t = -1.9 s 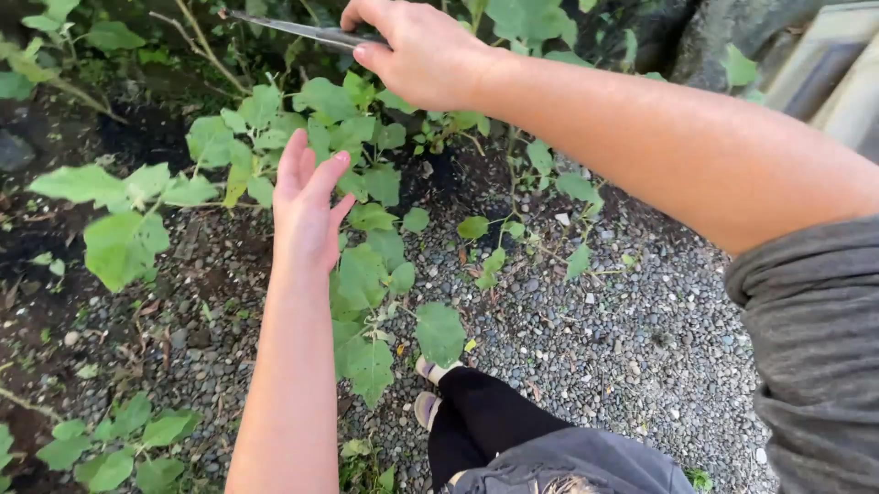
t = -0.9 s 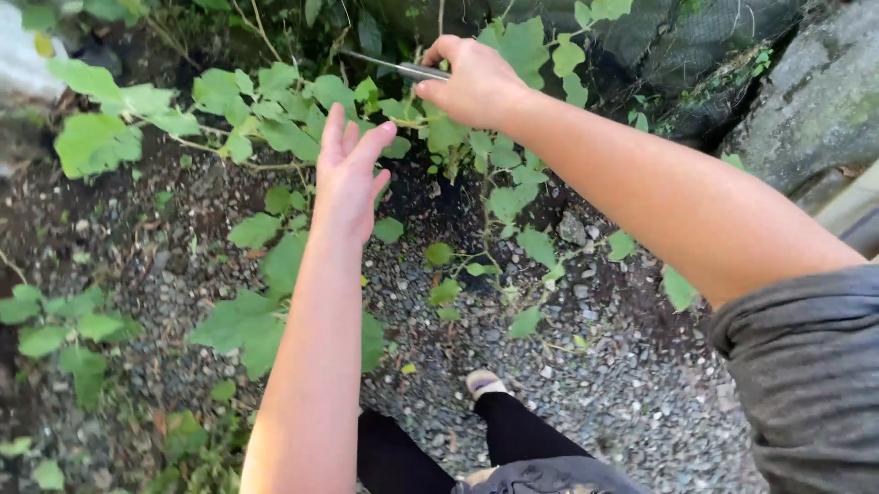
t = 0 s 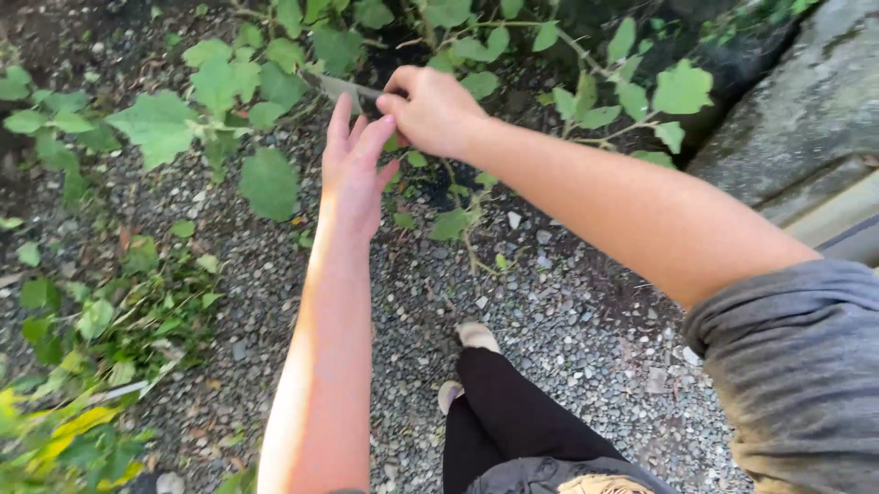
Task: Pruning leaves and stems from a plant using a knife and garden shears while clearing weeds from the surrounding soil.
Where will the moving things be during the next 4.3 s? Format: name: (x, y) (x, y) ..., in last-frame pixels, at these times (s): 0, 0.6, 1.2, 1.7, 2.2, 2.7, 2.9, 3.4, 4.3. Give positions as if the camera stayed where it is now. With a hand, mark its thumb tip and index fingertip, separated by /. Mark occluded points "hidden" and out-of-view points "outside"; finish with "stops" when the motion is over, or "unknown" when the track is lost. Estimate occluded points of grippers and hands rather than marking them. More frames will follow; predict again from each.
black-handled kitchen knife: (363, 95) (540, 16) (687, 139) (502, 205) (503, 220) stops
left hand: (389, 119)/(346, 98) (538, 82)/(482, 80) (511, 184)/(499, 176) (508, 219)/(498, 218) (474, 238)/(465, 244) (482, 214)/(463, 227) (481, 215)/(466, 221) (471, 220)/(448, 222) (439, 249)/(438, 251)
right hand: (381, 99)/(381, 113) (580, 20)/(571, 24) (677, 167)/(689, 165) (511, 208)/(509, 202) (521, 225)/(510, 219) (510, 193)/(508, 186) (500, 171)/(495, 158) (514, 170)/(511, 164) (514, 188)/(512, 182)

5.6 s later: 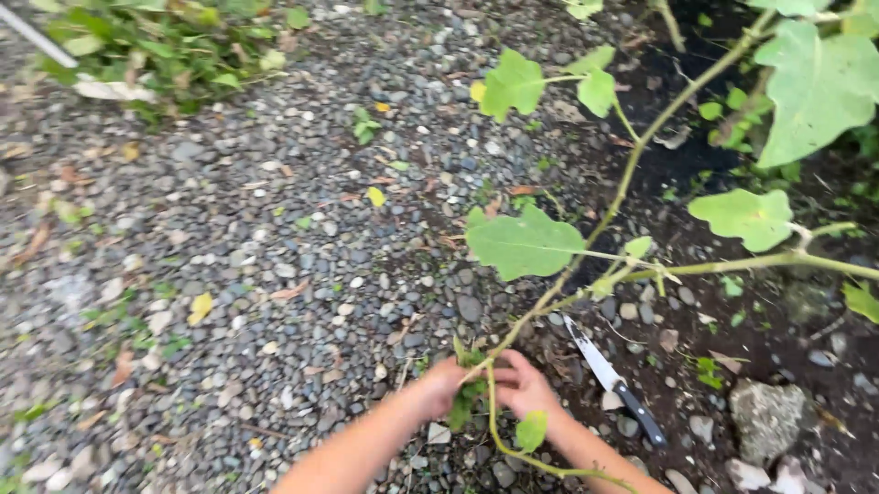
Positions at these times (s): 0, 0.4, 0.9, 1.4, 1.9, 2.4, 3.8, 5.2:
black-handled kitchen knife: (614, 383) (605, 373) (602, 376) (623, 325) hidden hidden (634, 258) (616, 237)
left hand: (483, 368)/(487, 368) (237, 49)/(173, 41) (471, 231)/(461, 211) (528, 343)/(501, 341) (460, 291)/(448, 280) (444, 290)/(426, 278) (566, 234)/(587, 228) (532, 219)/(534, 206)
right hand: (484, 394)/(484, 357) (608, 392)/(620, 372) (611, 402)/(623, 396) (617, 331)/(623, 330) (619, 308)/(627, 303) (635, 236)/(629, 222) (645, 263)/(646, 256) (624, 245)/(627, 244)

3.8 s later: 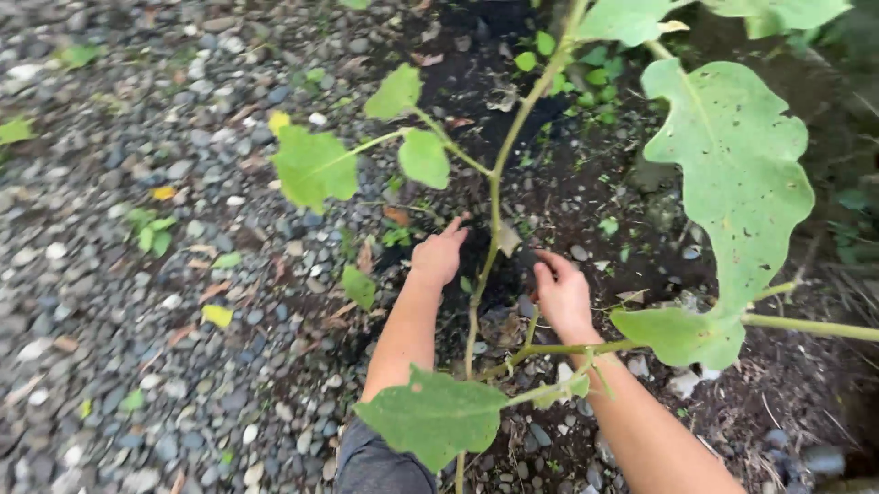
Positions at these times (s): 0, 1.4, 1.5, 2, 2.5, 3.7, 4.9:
black-handled kitchen knife: (523, 257) (494, 231) (495, 232) (499, 233) (497, 242) hidden (573, 311)
small clump of green weeds and leaves: (397, 237) hidden hidden hidden (346, 252) hidden hidden
left hand: (450, 254)/(466, 235) (408, 244)/(404, 229) (402, 238)/(404, 238) (413, 224)/(416, 223) (372, 283)/(358, 257) (423, 412)/(421, 412) outside/(651, 481)
right hand: (537, 267)/(534, 255) (509, 249)/(510, 242) (509, 252)/(510, 245) (510, 257)/(509, 246) (507, 268)/(509, 257) (651, 312)/(651, 301) (577, 308)/(569, 300)

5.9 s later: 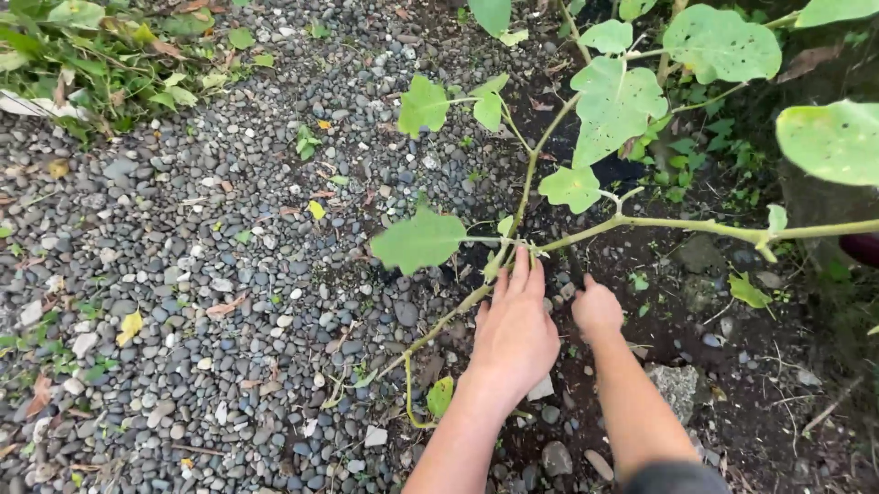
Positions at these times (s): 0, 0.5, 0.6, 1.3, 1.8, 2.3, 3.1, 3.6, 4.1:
black-handled kitchen knife: (577, 272) (571, 265) hidden hidden hidden (533, 295) (559, 322) (548, 299) (610, 286)
left hand: (541, 321)/(536, 268) (542, 319)/(536, 264) (543, 317)/(538, 262) (548, 309)/(541, 255) (558, 312)/(547, 257) (552, 320)/(548, 262) (531, 350)/(536, 288) (487, 353)/(492, 311) (492, 357)/(499, 312)
right hand: (571, 294)/(579, 282) (567, 289)/(574, 268) (546, 294)/(554, 272) (551, 352)/(558, 334) (541, 319)/(534, 308) (542, 318)/(533, 304) (588, 332)/(577, 315) (556, 322)/(563, 305) (597, 322)/(605, 293)

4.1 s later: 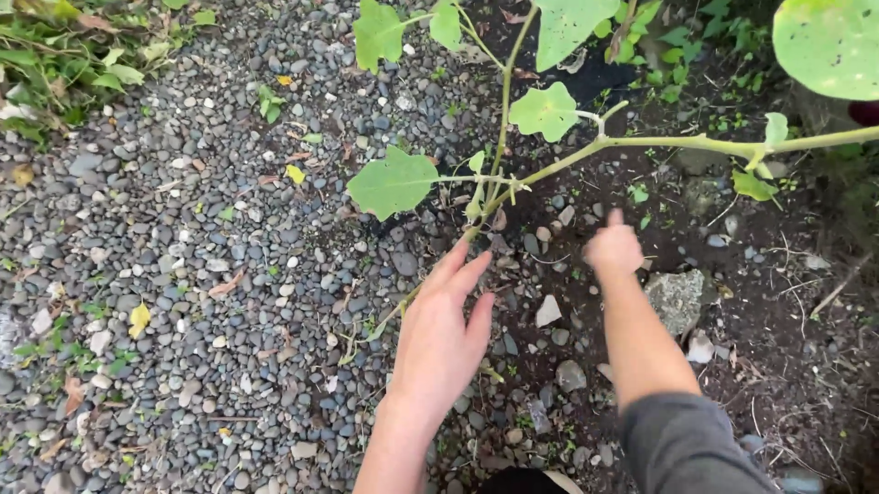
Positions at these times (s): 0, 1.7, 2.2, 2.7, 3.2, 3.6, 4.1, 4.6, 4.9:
black-handled kitchen knife: (608, 209) (498, 318) (460, 264) (496, 275) (553, 264) (557, 249) (517, 319) (399, 362) (388, 361)
left hand: (486, 298)/(488, 252) (419, 277)/(411, 243) (416, 280)/(406, 247) (417, 279)/(407, 246) (439, 283)/(432, 250) (444, 280)/(436, 248) (333, 319)/(300, 314) (416, 364)/(425, 364) (391, 357)/(402, 360)
right hand: (598, 247)/(604, 217) (508, 341)/(505, 313) (481, 283)/(474, 257) (524, 298)/(508, 277) (577, 284)/(561, 262) (546, 287)/(551, 265) (517, 343)/(514, 338) (454, 312)/(449, 304) (478, 254)/(479, 246)

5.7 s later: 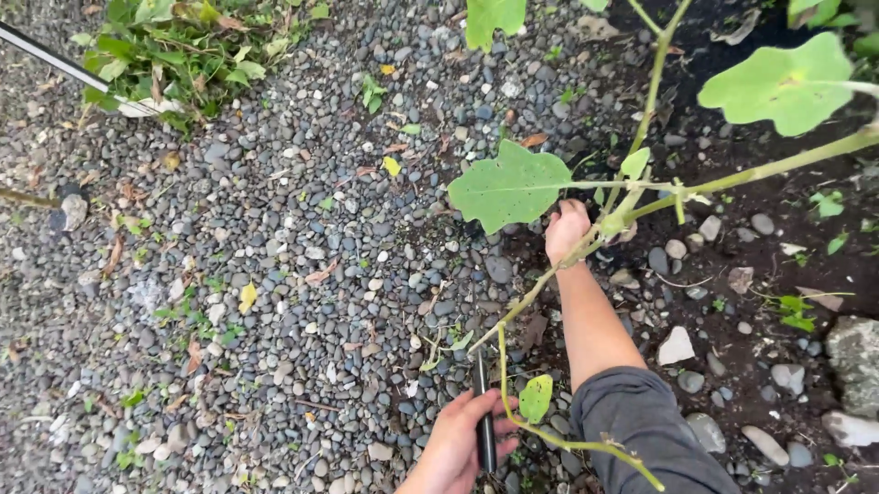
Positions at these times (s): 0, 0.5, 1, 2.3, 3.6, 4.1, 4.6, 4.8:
black-handled kitchen knife: (482, 395) (512, 367) (539, 341) (639, 351) (641, 340) (706, 279) (624, 340) (558, 370)
handful of thin weed sprigs: hidden hidden hidden (847, 302) outside (821, 186) (706, 394) (661, 378)
left hand: (492, 389)/(497, 395) (519, 360)/(533, 363) (544, 325)/(559, 326) (660, 363)/(650, 361) (663, 354)/(662, 352) (735, 300)/(725, 302) (648, 377)/(628, 373) (570, 409)/(560, 411)
right hand: (556, 209)/(560, 200) (570, 215)/(571, 207) (547, 263)/(549, 257) (845, 313)/(839, 306) (870, 227)/outside (803, 214)/(810, 212) (712, 410)/(704, 403) (685, 415)/(672, 411)

